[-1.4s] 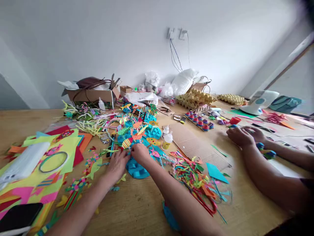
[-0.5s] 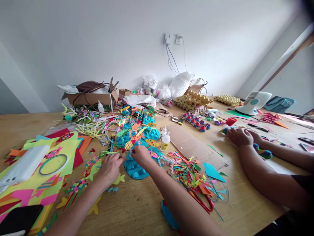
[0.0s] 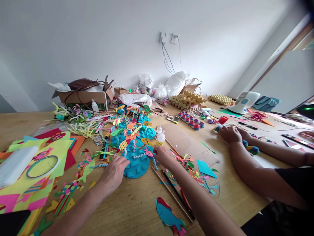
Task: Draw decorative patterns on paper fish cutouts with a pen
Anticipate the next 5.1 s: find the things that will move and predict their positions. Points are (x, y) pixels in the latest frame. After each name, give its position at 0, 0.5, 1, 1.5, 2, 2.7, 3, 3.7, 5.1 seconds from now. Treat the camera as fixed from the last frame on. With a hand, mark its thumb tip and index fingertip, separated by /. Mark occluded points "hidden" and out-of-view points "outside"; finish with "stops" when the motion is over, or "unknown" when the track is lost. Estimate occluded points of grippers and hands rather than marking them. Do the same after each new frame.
small pink paper fish: (149, 153) (147, 152) (147, 151) (142, 152) (142, 149) (138, 148) (134, 146) (133, 148) (132, 149)
left hand: (119, 166)/(130, 165) (132, 162)/(133, 159) (128, 161)/(136, 158) (131, 159)/(141, 158) (131, 159)/(141, 155) (127, 162)/(137, 157) (123, 166)/(133, 163) (126, 165)/(134, 163) (133, 165)/(133, 163)
right hand: (156, 155)/(154, 154) (152, 153)/(149, 154) (151, 155)/(149, 155) (146, 159)/(144, 159) (144, 152)/(144, 146) (136, 151)/(136, 152) (135, 150)/(135, 151) (136, 155)/(134, 154) (133, 155)/(132, 154)

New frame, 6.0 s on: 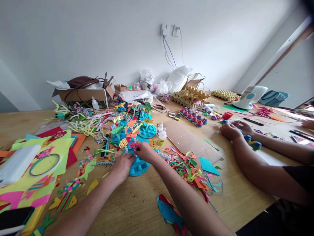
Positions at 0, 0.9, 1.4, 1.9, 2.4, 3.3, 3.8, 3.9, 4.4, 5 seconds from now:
orange spotted paper fish: (153, 143) (153, 143) (155, 143) (158, 143) (151, 141) (144, 135) stops
left hand: (133, 160)/(136, 161) (131, 161)/(136, 161) (131, 161)/(136, 160) (126, 163)/(134, 164) (128, 143)/(137, 142) (142, 137)/(141, 134) stops
right hand: (136, 152)/(134, 152) (136, 152)/(135, 153) (143, 152)/(140, 148) (159, 149)/(158, 147) (153, 143)/(152, 143) (149, 150)/(145, 150) (147, 151)/(141, 152) stops

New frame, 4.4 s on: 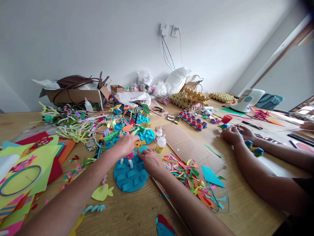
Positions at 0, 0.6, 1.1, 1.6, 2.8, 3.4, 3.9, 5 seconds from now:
right hand: (142, 159)/(138, 159) (144, 160)/(138, 158) (144, 160)/(139, 160) (139, 154)/(138, 155) (139, 154)/(137, 152) (139, 154)/(137, 152) (140, 155)/(136, 152) (144, 155)/(141, 154)

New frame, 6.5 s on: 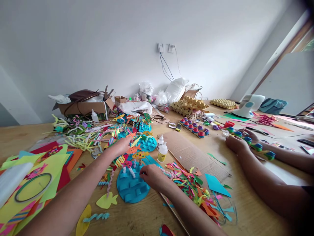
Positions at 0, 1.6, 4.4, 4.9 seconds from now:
right hand: (143, 176)/(139, 177) (144, 174)/(136, 172) (137, 168)/(136, 170) (139, 168)/(134, 168)

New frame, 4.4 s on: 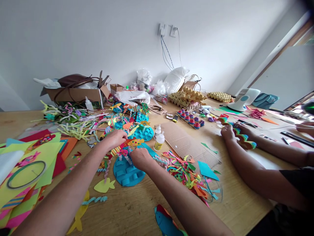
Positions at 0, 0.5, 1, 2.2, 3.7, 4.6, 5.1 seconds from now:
right hand: (134, 156)/(133, 158) (136, 157)/(131, 156) (135, 158)/(128, 157) (136, 155)/(131, 155) (145, 181)/(143, 176) (148, 177)/(145, 174) (144, 170)/(143, 171)

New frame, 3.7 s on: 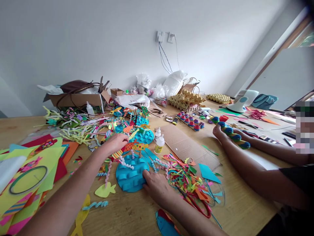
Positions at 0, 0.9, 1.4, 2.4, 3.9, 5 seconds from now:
red and yellow striped paper fish: (117, 154) (114, 154) hidden hidden hidden (106, 156)
right hand: (146, 185)/(144, 180) (148, 181)/(145, 178) (144, 173)/(143, 174) (136, 164)/(131, 163) (138, 162)/(137, 161) (133, 162)/(132, 162)

